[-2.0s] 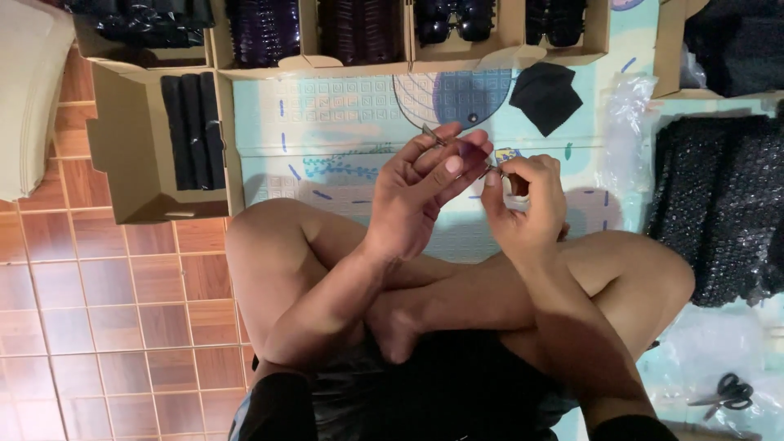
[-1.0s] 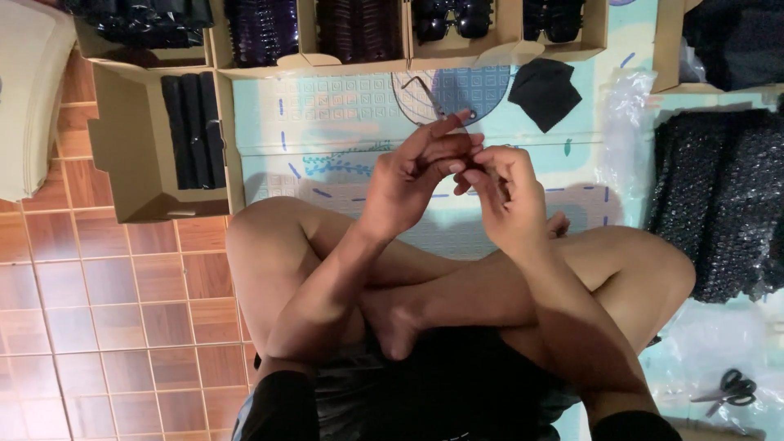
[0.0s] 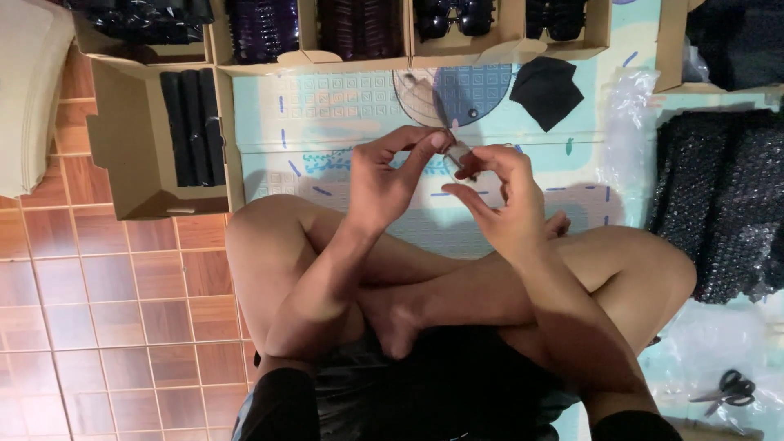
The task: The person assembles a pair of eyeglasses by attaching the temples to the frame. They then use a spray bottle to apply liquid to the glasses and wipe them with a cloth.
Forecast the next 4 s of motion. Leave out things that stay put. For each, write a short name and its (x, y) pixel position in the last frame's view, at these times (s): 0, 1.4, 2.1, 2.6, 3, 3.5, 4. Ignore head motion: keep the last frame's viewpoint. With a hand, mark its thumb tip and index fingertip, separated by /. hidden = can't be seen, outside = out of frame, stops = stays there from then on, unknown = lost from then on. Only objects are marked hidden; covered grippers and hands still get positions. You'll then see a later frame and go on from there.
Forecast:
thin-framed tinted eyeglasses: (450, 140) (440, 175) (449, 148) (452, 145) (455, 134) (441, 142) (440, 136)
left hand: (444, 138)/(448, 143) (447, 174)/(492, 133) (452, 154)/(470, 147) (451, 144)/(440, 147) (450, 141)/(456, 144) (446, 137)/(467, 130) (431, 125)/(476, 117)
right hand: (449, 184)/(479, 146) (471, 207)/(456, 171) (500, 170)/(466, 165) (486, 183)/(458, 167) (473, 187)/(477, 149) (462, 190)/(479, 145) (457, 183)/(454, 176)

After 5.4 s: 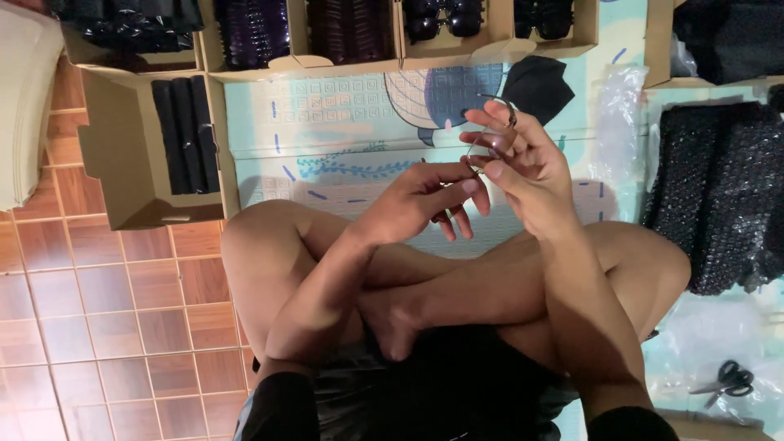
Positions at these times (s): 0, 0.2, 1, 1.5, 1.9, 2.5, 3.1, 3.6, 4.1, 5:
thin-framed tinted eyeglasses: (475, 162) (482, 165) (442, 133) (437, 128) (432, 125) (443, 130) (446, 127) (408, 124) (421, 140) (442, 155)
small spray bottle with white cap: hidden hidden hidden hidden hidden (721, 213) outside (504, 170) (489, 157) (488, 160)
left hand: (474, 184)/(488, 200) (481, 199)/(499, 197) (458, 147)/(455, 118) (439, 133)/(434, 134) (437, 129)/(434, 131) (447, 132)/(440, 141) (451, 129)/(444, 128) (423, 132)/(413, 126) (448, 138)/(439, 126) (457, 150)/(462, 149)
right hand: (486, 167)/(490, 107) (493, 163)/(496, 107) (479, 150)/(481, 117) (470, 150)/(478, 119) outside (687, 211)/(768, 208) outside (528, 129)/(492, 172) (514, 114)/(478, 159) (487, 131)/(479, 180)

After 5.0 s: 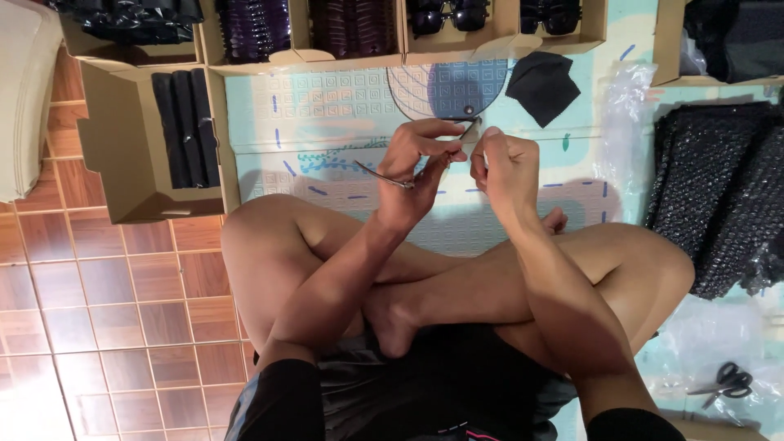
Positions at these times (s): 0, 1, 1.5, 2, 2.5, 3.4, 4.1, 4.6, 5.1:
thin-framed tinted eyeglasses: (441, 152) (448, 161) (446, 165) (431, 149) (432, 153) (454, 142) (452, 146) (454, 144) (433, 132)
small spray bottle with white cap: (489, 157) (497, 154) (488, 157) (504, 124) (490, 142) (477, 140) (480, 148) (488, 142) (491, 138)
left hand: (457, 146)/(461, 146) (468, 160)/(469, 155) (459, 147)/(466, 141) (442, 149)/(443, 153) (446, 141)/(450, 142) (458, 165)/(462, 101) (460, 170)/(471, 112) (461, 166)/(469, 107) (426, 137)/(428, 88)
right hand: (489, 127)/(479, 177) (502, 122)/(488, 166) (494, 126)/(477, 168) (502, 106)/(483, 124) (500, 105)/(470, 145) (473, 121)/(474, 123) (479, 111)/(468, 143) (474, 116)/(471, 139) (466, 124)/(470, 148)

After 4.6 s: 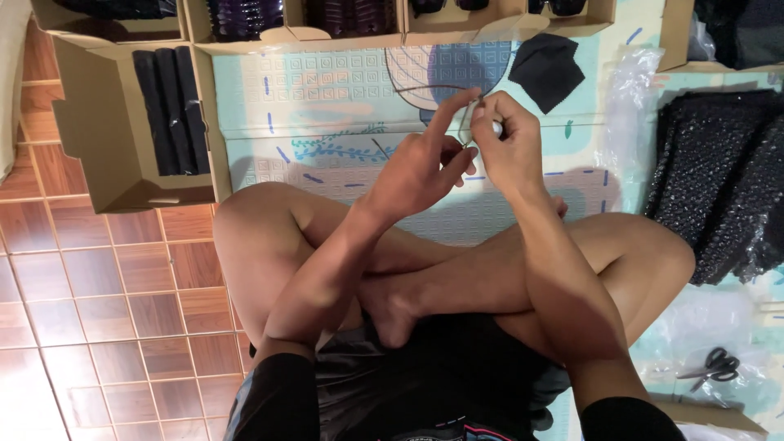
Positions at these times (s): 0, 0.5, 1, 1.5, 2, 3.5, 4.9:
thin-framed tinted eyeglasses: (461, 132) (437, 119) (440, 128) (467, 151) (444, 123) (448, 118) (407, 84)
small spray bottle with white cap: (495, 130) (500, 126) (526, 119) (504, 118) (510, 123) (477, 155) (560, 97)
left hand: (467, 155)/(478, 93) (429, 124)/(433, 72) (438, 126)/(444, 81) (467, 149)/(483, 100) (440, 123)/(443, 66) (446, 120)/(445, 59) (407, 87)/(385, 54)
right hand: (481, 103)/(477, 126) (475, 112)/(477, 137) (501, 103)/(510, 125) (479, 102)/(502, 94) (480, 105)/(495, 110) (453, 156)/(462, 167) (553, 102)/(561, 105)

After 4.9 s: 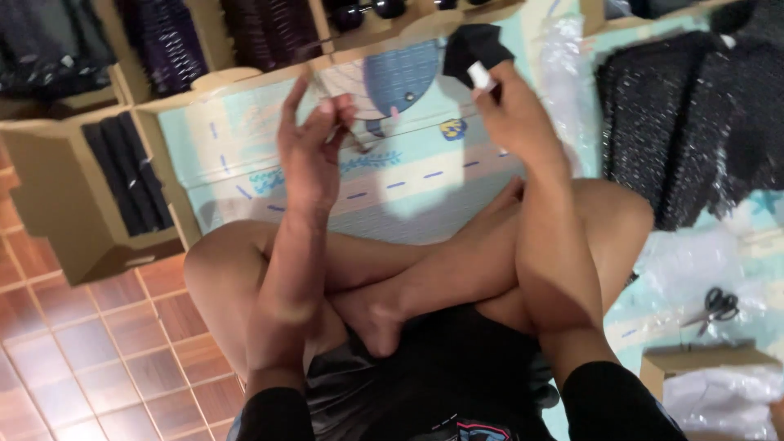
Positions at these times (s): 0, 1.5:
thin-framed tinted eyeglasses: (333, 103) (375, 117)
small spray bottle with white cap: (485, 83) (680, 120)
left hand: (329, 106)/(307, 80) (383, 120)/(375, 118)
right hand: (480, 89)/(489, 90) (666, 114)/(677, 122)

